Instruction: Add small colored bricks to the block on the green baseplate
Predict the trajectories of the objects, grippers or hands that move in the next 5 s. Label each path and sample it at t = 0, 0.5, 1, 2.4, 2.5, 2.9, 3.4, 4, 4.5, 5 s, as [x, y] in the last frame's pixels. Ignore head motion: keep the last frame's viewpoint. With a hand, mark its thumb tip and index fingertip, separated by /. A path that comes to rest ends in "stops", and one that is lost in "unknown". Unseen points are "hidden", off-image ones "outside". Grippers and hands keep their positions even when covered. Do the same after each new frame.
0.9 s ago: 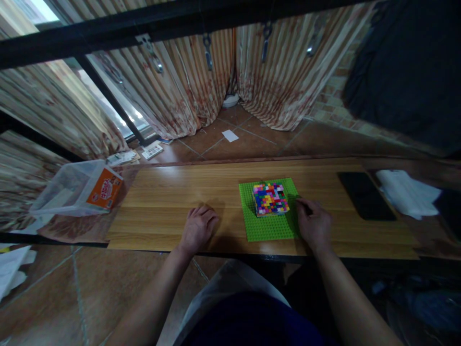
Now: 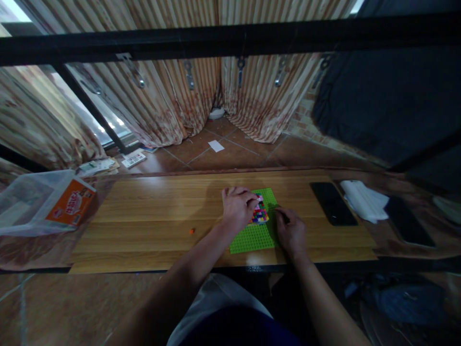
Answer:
small orange brick: [192, 232] [192, 232] [192, 232] hidden hidden hidden [249, 198] hidden hidden hidden
left hand: [258, 199]/[258, 201] [257, 200]/[258, 196] [258, 201]/[260, 197] [223, 218]/[227, 219] [234, 210]/[237, 211] [252, 202]/[255, 202] [252, 201]/[254, 197] [255, 203]/[255, 195] [257, 227]/[240, 200] [246, 223]/[238, 196]

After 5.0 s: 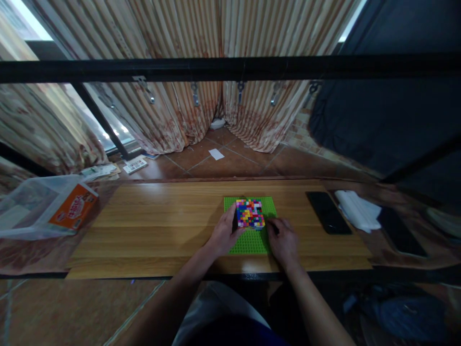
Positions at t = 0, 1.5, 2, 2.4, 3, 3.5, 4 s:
left hand: [244, 229]/[236, 203] [230, 220]/[218, 209] [236, 221]/[224, 206] [235, 222]/[221, 206] [236, 227]/[223, 209] [239, 230]/[226, 211] [244, 235]/[223, 210]
right hand: [270, 224]/[266, 222] [244, 220]/[247, 205] [243, 222]/[248, 205] [243, 223]/[247, 206] [247, 223]/[246, 210] [219, 190]/[223, 191] [219, 177]/[225, 166]

